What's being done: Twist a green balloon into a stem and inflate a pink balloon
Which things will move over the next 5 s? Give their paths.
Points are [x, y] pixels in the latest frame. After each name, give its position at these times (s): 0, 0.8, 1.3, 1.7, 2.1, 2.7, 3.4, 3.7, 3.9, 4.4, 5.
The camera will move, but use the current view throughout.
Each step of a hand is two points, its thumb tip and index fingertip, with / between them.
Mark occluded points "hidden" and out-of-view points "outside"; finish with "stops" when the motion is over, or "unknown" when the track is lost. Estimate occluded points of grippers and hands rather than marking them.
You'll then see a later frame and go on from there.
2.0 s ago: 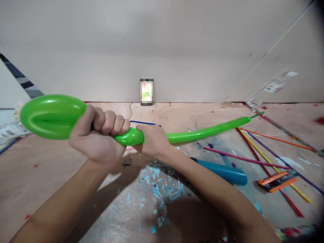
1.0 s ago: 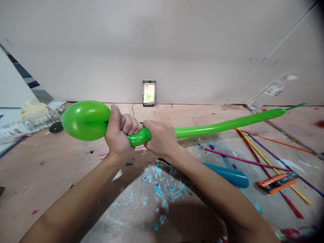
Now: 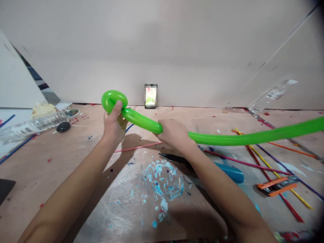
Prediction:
long green balloon: [195, 138] [204, 135] [195, 145] [208, 132] [199, 133] [188, 131] [193, 126] [193, 130] [190, 134] [202, 135] [192, 148]
left hand: [123, 100]/[123, 103] [139, 117]/[142, 111] [138, 115]/[135, 114] [137, 113]/[133, 113] [152, 123]/[151, 120] [154, 130]/[151, 134] [152, 123]/[147, 122] [152, 123]/[146, 120] [156, 130]/[151, 132] [150, 121]/[148, 118] [150, 122]/[150, 117]
right hand: [157, 131]/[159, 130] [162, 130]/[165, 124] [163, 136]/[158, 124] [165, 127]/[163, 113] [165, 128]/[160, 123] [158, 128]/[158, 131] [160, 124]/[159, 121] [162, 126]/[160, 126] [157, 130]/[157, 130] [165, 125]/[164, 119] [154, 135]/[155, 132]

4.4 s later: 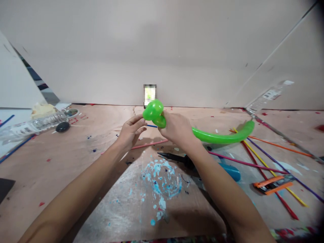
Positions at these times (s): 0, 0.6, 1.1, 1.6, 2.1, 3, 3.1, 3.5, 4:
long green balloon: [198, 134] [188, 147] [184, 150] [181, 150] [206, 156] [198, 154] [200, 153] [185, 153] [176, 157]
left hand: [147, 120]/[146, 118] [148, 122]/[148, 116] [150, 125]/[147, 122] [143, 121]/[144, 116] [150, 126]/[147, 125] [152, 133]/[147, 140] unknown
right hand: [162, 124]/[162, 119] [151, 135]/[153, 132] [148, 133]/[150, 133] [147, 132]/[146, 130] [148, 135]/[150, 134] [151, 137]/[150, 136] [149, 136]/[149, 132] [147, 140]/[147, 137] [141, 147]/[144, 146]

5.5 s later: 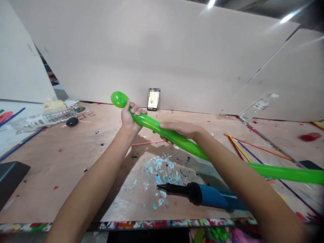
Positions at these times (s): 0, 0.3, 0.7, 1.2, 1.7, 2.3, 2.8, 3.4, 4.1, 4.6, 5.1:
long green balloon: [190, 146] [192, 152] [194, 153] [210, 149] [189, 150] [189, 155] [188, 156] [189, 158] [185, 162] [188, 141] [187, 163]
left hand: [129, 99]/[132, 108] [134, 100]/[139, 113] [152, 102]/[149, 120] [144, 105]/[143, 119] [138, 101]/[140, 112] [134, 99]/[140, 108] [136, 99]/[144, 109] [134, 96]/[146, 101] [144, 100]/[151, 113] [131, 105]/[137, 111] [132, 99]/[135, 107]
right hand: [158, 128]/[159, 136] [154, 134]/[157, 140] [154, 131]/[157, 136] [155, 129]/[157, 130] [161, 134]/[163, 139] [158, 130]/[166, 138] [158, 132]/[158, 139] [161, 128]/[164, 133] [156, 129]/[156, 138] [149, 132]/[153, 125] [153, 130]/[151, 140]

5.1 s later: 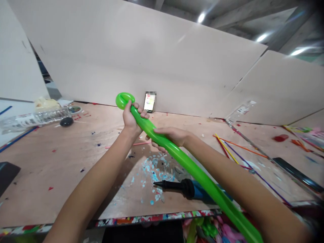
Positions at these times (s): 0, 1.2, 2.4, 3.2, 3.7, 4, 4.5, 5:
long green balloon: [182, 159] [204, 160] [198, 158] [198, 168] [204, 172] [196, 177] [187, 185] [192, 163]
left hand: [132, 100]/[135, 108] [160, 112]/[157, 111] [166, 127]/[163, 123] [166, 123]/[161, 122] [165, 128]/[159, 128] [166, 138]/[165, 134] [158, 157]/[155, 152] [158, 147]/[155, 148]
right hand: [152, 130]/[149, 139] [163, 126]/[164, 119] [164, 129]/[163, 130] [164, 132]/[164, 138] [162, 140]/[164, 139] [164, 137]/[161, 143] [157, 159]/[157, 162] [160, 152]/[159, 149]

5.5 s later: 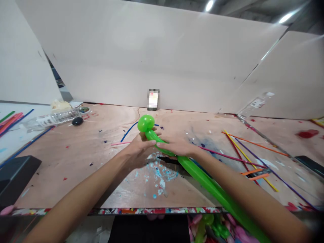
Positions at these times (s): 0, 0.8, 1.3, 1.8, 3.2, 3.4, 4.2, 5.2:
long green balloon: [195, 171] [198, 170] [199, 175] [199, 175] [198, 171] [183, 164] [190, 166] [196, 177]
orange and black utility knife: [256, 174] [256, 174] [214, 136] [191, 116] [179, 127] [152, 101] hidden hidden
left hand: [157, 144]/[157, 131] [158, 147]/[154, 148] [157, 149]/[157, 148] [159, 151]/[157, 150] [158, 151]/[158, 150] [158, 150]/[158, 149] [155, 143]/[153, 135] [158, 154]/[157, 147]
right hand: [156, 145]/[157, 149] [153, 156]/[157, 147] unknown

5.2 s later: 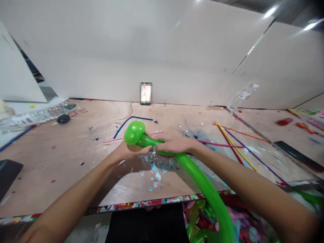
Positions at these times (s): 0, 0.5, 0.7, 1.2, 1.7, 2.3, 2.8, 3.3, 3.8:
long green balloon: [190, 167] [188, 176] [186, 169] [192, 183] [189, 172] [189, 184] [187, 173] [206, 171] [210, 176]
left hand: [153, 148]/[151, 140] [151, 139]/[151, 142] [151, 141]/[154, 139] [153, 137]/[149, 141] [153, 147]/[154, 133] [152, 140]/[150, 142] [150, 136]/[148, 130] [148, 138]/[149, 133] [154, 145]/[154, 141]
right hand: [155, 150]/[154, 153] [153, 141]/[151, 138] [149, 140]/[152, 139] [152, 145]/[155, 139] [154, 142]/[154, 150] [152, 147]/[152, 141] [152, 149]/[151, 143] [165, 148]/[160, 139] [161, 151]/[156, 140]

